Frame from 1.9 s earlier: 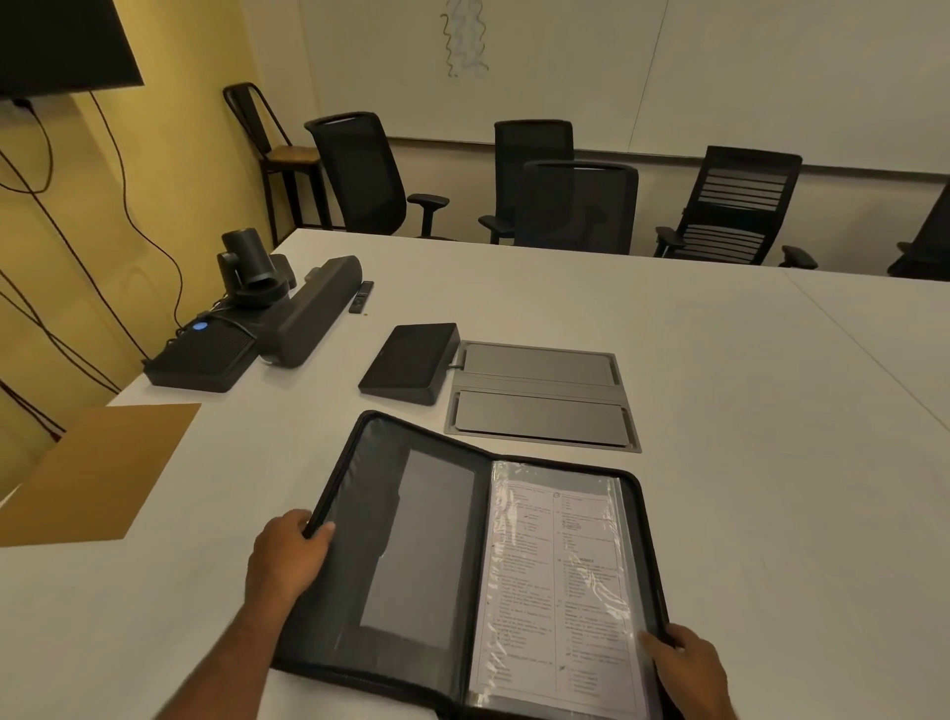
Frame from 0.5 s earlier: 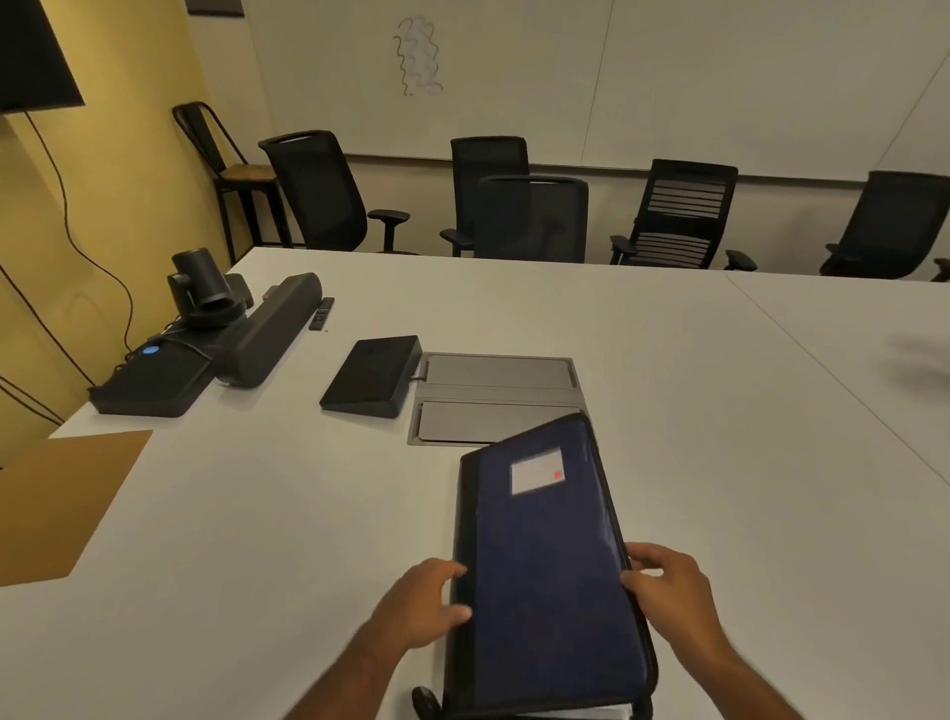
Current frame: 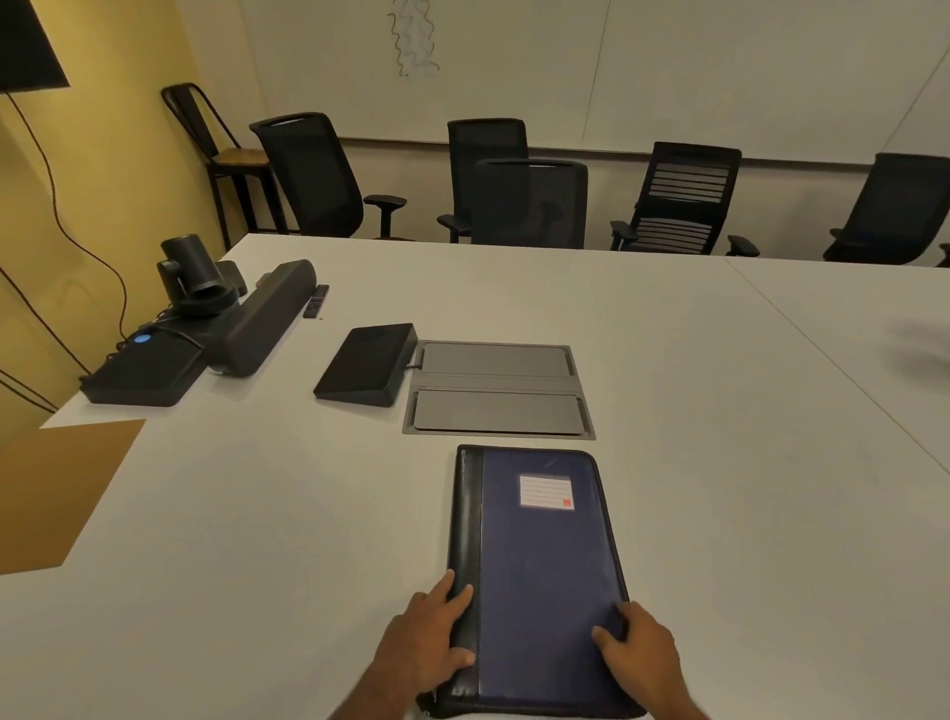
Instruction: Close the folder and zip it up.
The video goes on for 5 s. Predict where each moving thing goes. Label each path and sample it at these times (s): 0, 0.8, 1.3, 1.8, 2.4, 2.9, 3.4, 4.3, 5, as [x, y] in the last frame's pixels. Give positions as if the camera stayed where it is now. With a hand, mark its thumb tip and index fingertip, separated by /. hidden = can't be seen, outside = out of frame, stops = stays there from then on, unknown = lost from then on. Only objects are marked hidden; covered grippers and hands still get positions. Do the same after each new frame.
left hand: [478, 651]/[472, 577] [407, 691]/[429, 669] outside/[426, 714] outside [420, 711]/[408, 712] [413, 703]/[400, 714] [414, 700]/[405, 700] [585, 713]/[557, 677] [612, 695]/[597, 692]
right hand: [586, 632]/[614, 602] [507, 692]/[526, 680] outside outside [466, 719]/outside outside outside [648, 697]/[651, 696] [648, 669]/[655, 674]

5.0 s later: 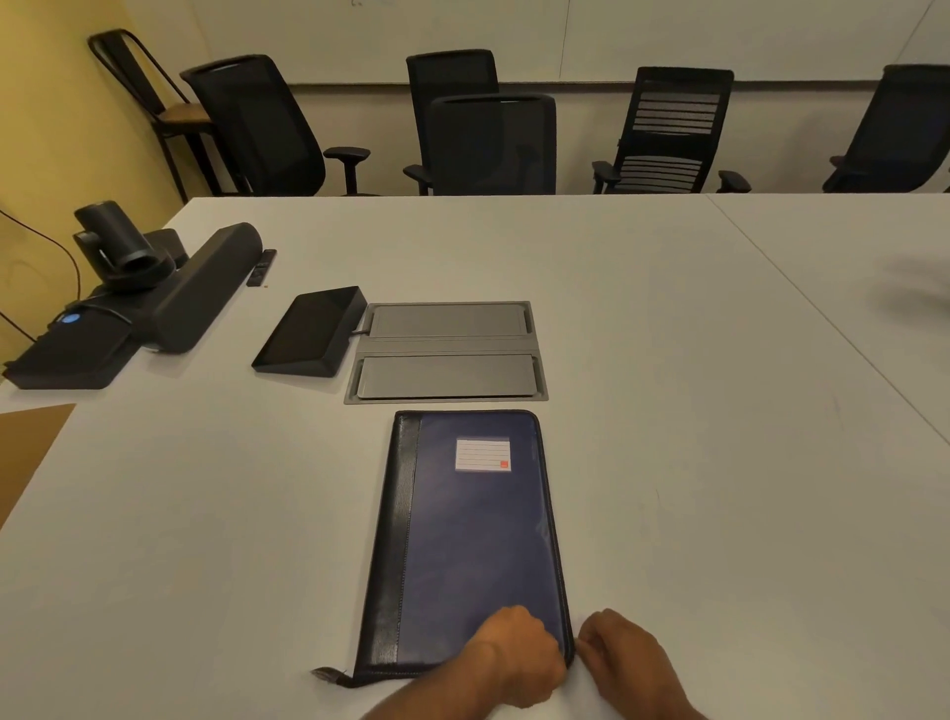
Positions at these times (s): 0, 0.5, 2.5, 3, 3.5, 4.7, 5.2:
navy blue zippered folder: [466, 540] [466, 534] [466, 533] [468, 535] [469, 534] [467, 523] [467, 519]
left hand: [537, 663]/[527, 658] [549, 642]/[541, 628] [554, 639]/[540, 660] unknown
right hand: [576, 635]/[584, 639] [570, 573]/[579, 582] [582, 605]/[594, 613] [564, 524]/[574, 535] [554, 488]/[564, 493] [536, 527]/[550, 533] [539, 527]/[556, 530]

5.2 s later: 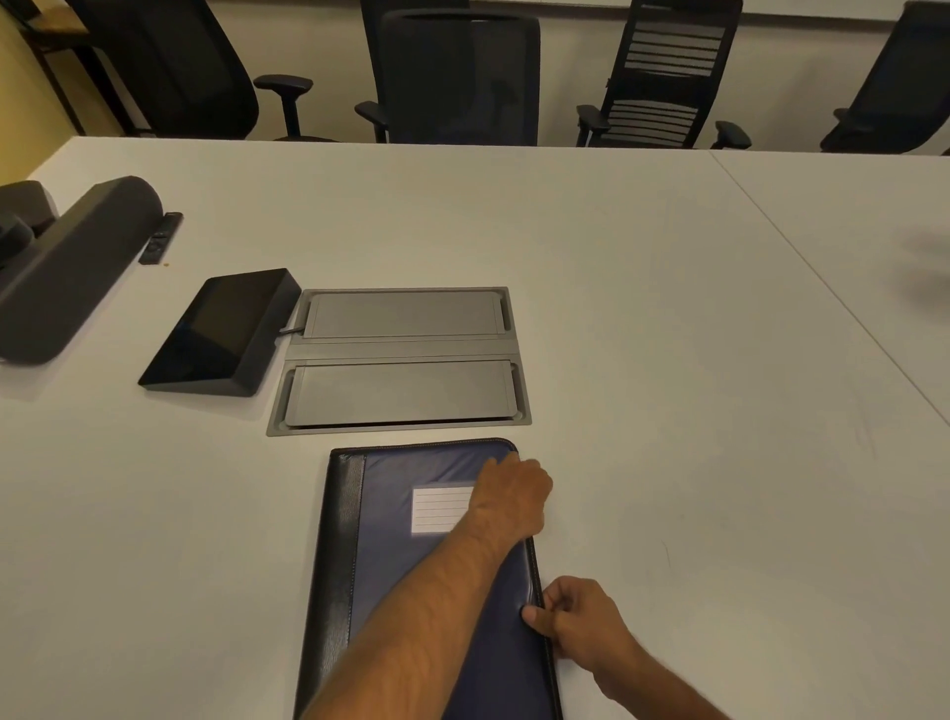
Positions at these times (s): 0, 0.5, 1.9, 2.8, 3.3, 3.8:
left hand: [523, 495]/[528, 489] [515, 444]/[515, 437] [454, 428]/[454, 433] [349, 436]/[346, 441] [339, 437]/[336, 442] [316, 445]/[307, 455]
right hand: [523, 614]/[545, 620] [519, 612]/[543, 617] [504, 446]/[509, 460] [507, 445]/[511, 460] [510, 447]/[515, 465] [509, 444]/[513, 455]

